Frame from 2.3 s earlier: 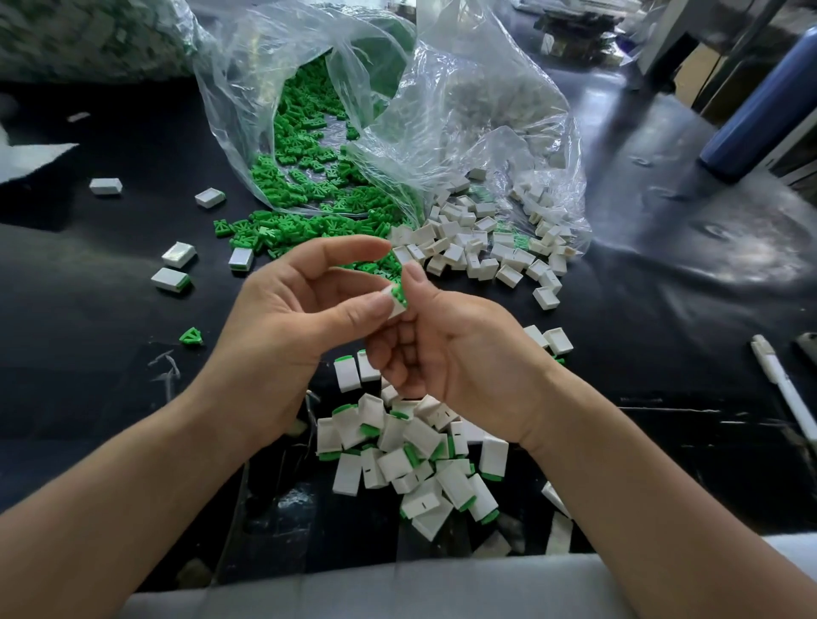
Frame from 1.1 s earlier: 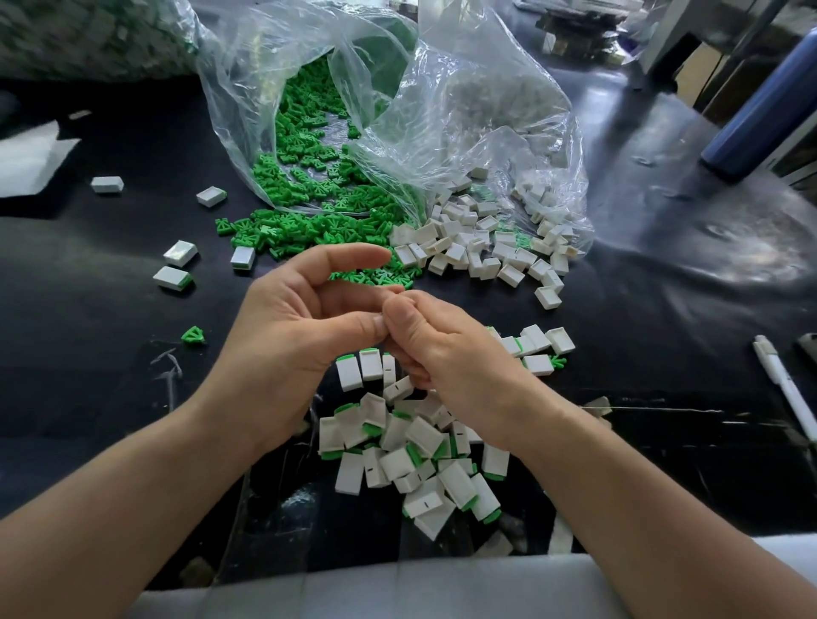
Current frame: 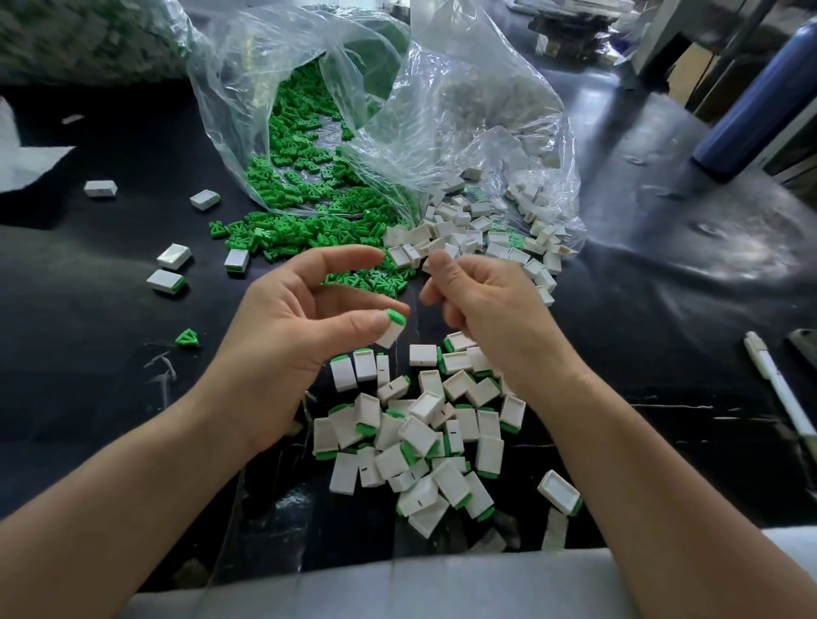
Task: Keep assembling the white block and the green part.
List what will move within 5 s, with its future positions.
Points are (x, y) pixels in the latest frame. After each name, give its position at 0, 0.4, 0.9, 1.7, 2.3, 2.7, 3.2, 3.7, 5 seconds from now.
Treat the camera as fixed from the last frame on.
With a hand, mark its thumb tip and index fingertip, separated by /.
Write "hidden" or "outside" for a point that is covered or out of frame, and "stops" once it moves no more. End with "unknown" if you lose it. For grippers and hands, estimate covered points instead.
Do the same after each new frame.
white plastic block: (389, 332) (402, 403) stops
green plastic clip: (397, 316) (401, 413) stops
white plastic block: (483, 265) (484, 264) (448, 270) (352, 294) (350, 296) (358, 300) (369, 307) stops
green plastic clip: hidden hidden hidden hidden (409, 307) (421, 311) (405, 299) (416, 275) (390, 299)
left hand: (402, 333)/(391, 261) (400, 328)/(405, 292) (388, 317)/(389, 285) (354, 291)/(357, 273) (364, 303)/(365, 277) (377, 311)/(372, 289) (385, 318)/(383, 287) (391, 324)/(387, 301) (384, 318)/(383, 304)
right hand: (426, 246)/(421, 306) (475, 264)/(475, 234) (437, 263)/(436, 254) (412, 287)/(402, 274) (405, 306)/(408, 295) (415, 306)/(402, 295) (398, 294)/(402, 292) (403, 282)/(382, 253) (393, 299)/(381, 289)

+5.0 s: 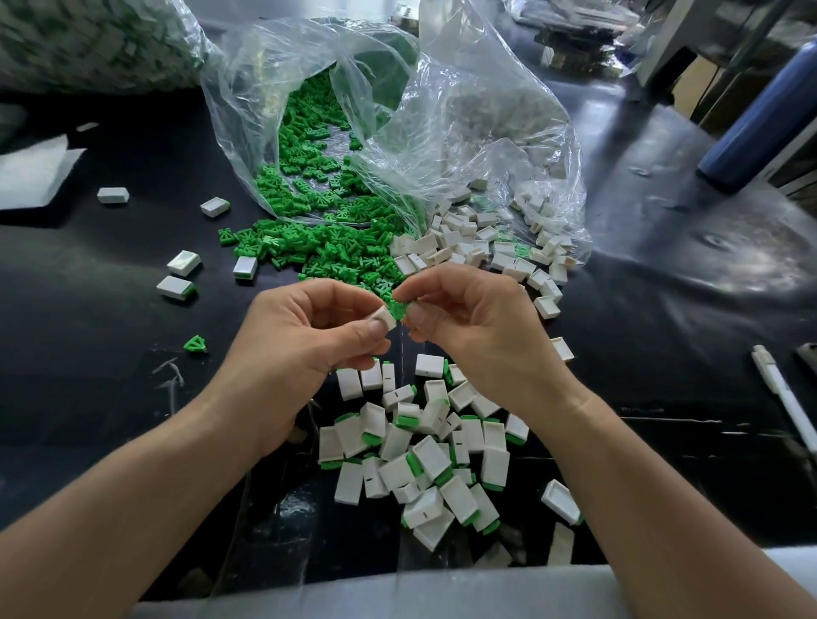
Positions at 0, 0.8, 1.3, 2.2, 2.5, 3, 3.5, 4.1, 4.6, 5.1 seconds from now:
white plastic block: (383, 319) (383, 321) (383, 319) (380, 356) (378, 364) (379, 351) (391, 323) (390, 328) (396, 322) (389, 333)
green plastic clip: (397, 309) (393, 312) (396, 311) (389, 353) (387, 359) (395, 337) (405, 310) (398, 319) (400, 314) (384, 321)
left hand: (391, 328)/(390, 313) (396, 326)/(393, 314) (392, 326)/(393, 309) (393, 371)/(402, 319) (390, 376)/(406, 315) (398, 374)/(402, 290) (400, 333)/(402, 265) (399, 337)/(402, 265) (406, 329)/(401, 257) (383, 328)/(400, 263)
right hand: (400, 309)/(388, 299) (389, 312)/(388, 318) (397, 302)/(400, 336) (390, 339)/(403, 355) (393, 348)/(402, 357) (384, 342)/(402, 360) (410, 279)/(365, 365) (387, 287)/(376, 354) (399, 281)/(373, 355) (388, 296)/(366, 349)

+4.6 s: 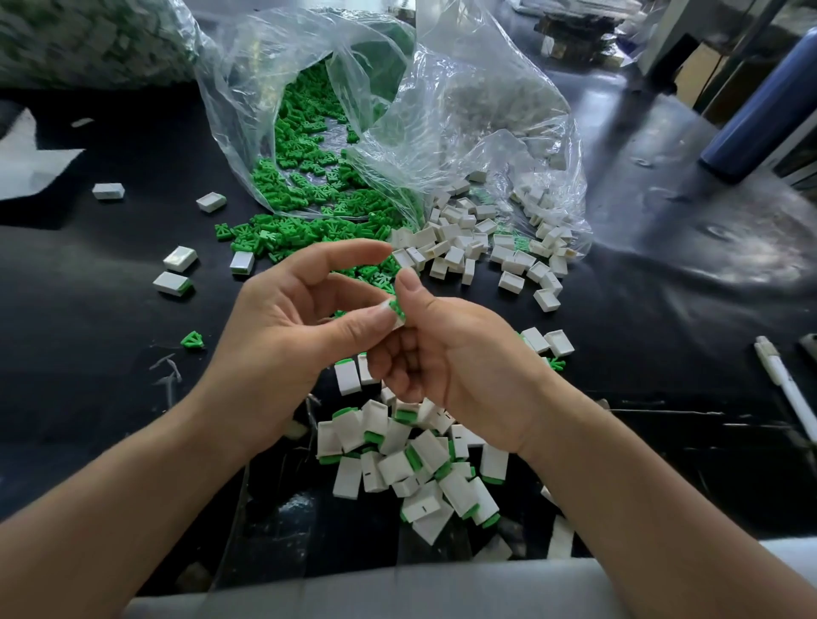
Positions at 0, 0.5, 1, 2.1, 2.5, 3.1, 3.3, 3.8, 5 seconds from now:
white plastic block: (393, 315) (386, 327) hidden hidden hidden (396, 327) (413, 353) (411, 374) (411, 374)
green plastic clip: (397, 308) (381, 315) hidden hidden hidden (401, 309) (418, 334) (399, 367) (399, 367)
white plastic block: (468, 272) (468, 272) (468, 272) (468, 272) (468, 272) (468, 272) (468, 272) (468, 272) (369, 301)
left hand: (403, 322)/(397, 250) (380, 322)/(396, 256) (393, 327)/(404, 264) (390, 330)/(386, 261) (387, 332)/(383, 262) (412, 326)/(389, 257) (440, 368)/(423, 308) (392, 315)/(390, 288) (379, 310)/(368, 270)
right hand: (395, 273)/(370, 349) (384, 289)/(363, 343) (383, 290)/(369, 350) (374, 291)/(351, 309) (374, 290)/(351, 311) (428, 241)/(411, 342) (443, 255)/(454, 297) (458, 281)/(461, 236) (383, 303)/(368, 260)

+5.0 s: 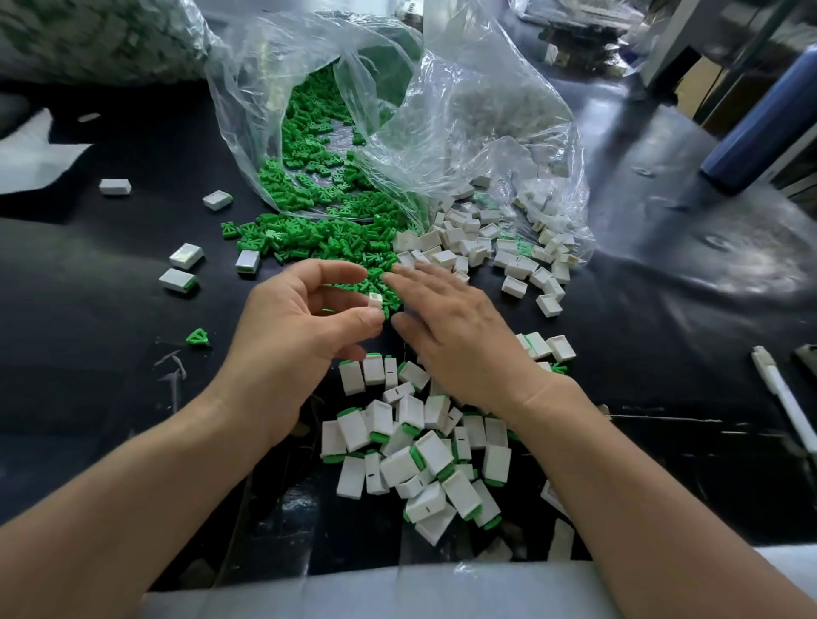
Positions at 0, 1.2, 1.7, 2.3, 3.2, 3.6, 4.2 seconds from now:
white plastic block: (375, 303) (384, 302) (383, 307) (390, 315) (381, 312) (381, 330) (393, 317)
green plastic clip: hidden (424, 299) (419, 294) (402, 306) (393, 312) (393, 329) (413, 310)
left hand: (385, 311)/(376, 271) (400, 325)/(407, 296) (394, 330)/(401, 292) (400, 323)/(401, 308) (397, 323)/(388, 275) (401, 344)/(396, 278) (401, 330)/(399, 263)
right hand: (388, 305)/(374, 261) (419, 290)/(422, 275) (417, 288)/(418, 274) (400, 298)/(402, 288) (393, 296)/(400, 337) (395, 323)/(412, 345) (435, 263)/(401, 330)

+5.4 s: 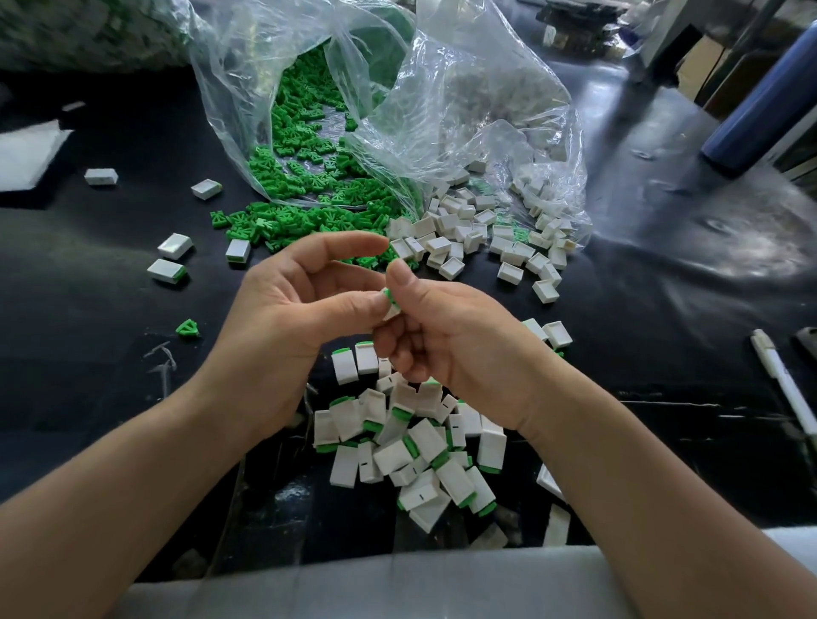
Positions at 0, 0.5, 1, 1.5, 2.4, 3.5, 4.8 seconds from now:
white plastic block: (389, 308) (387, 323) hidden hidden (413, 357) (421, 372) (421, 372)
green plastic clip: (388, 295) hidden hidden hidden (426, 340) hidden (435, 361)
white plastic block: (451, 268) (451, 268) (451, 268) (451, 268) hidden (383, 297) (371, 296)
left hand: (388, 304)/(395, 249) (387, 315)/(402, 253) (382, 320)/(386, 241) (383, 322)/(383, 242) (440, 365)/(433, 299) (398, 321)/(387, 261) (388, 303)/(381, 283)
right hand: (389, 270)/(374, 326) (376, 274)/(371, 345) (370, 282)/(346, 303) (371, 286)/(347, 305) (443, 246)/(444, 276) (383, 288)/(393, 294) (397, 313)/(395, 286)

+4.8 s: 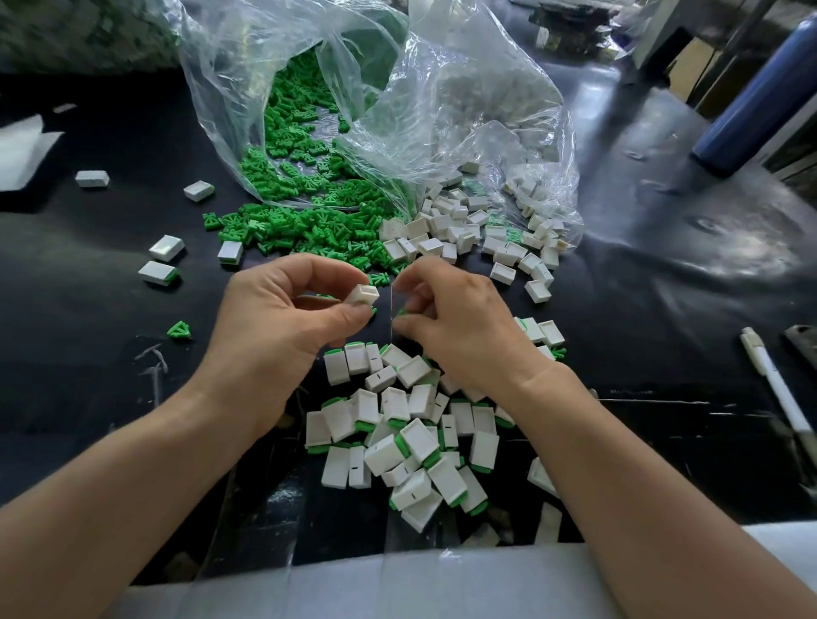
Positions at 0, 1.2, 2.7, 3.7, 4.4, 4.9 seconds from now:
white plastic block: (363, 297) (373, 307) (364, 339) (367, 297) (372, 312) (380, 305)
green plastic clip: (401, 313) (386, 302) (376, 337) (379, 293) (383, 312) (394, 298)
left hand: (380, 304)/(373, 284) (387, 312)/(386, 299) (388, 349)/(395, 290) (380, 310)/(375, 243) (384, 324)/(388, 251) (386, 320)/(391, 253)
right hand: (390, 314)/(387, 287) (387, 302)/(390, 298) (375, 327)/(389, 342) (378, 278)/(402, 322) (376, 286)/(399, 329) (396, 253)/(359, 337)

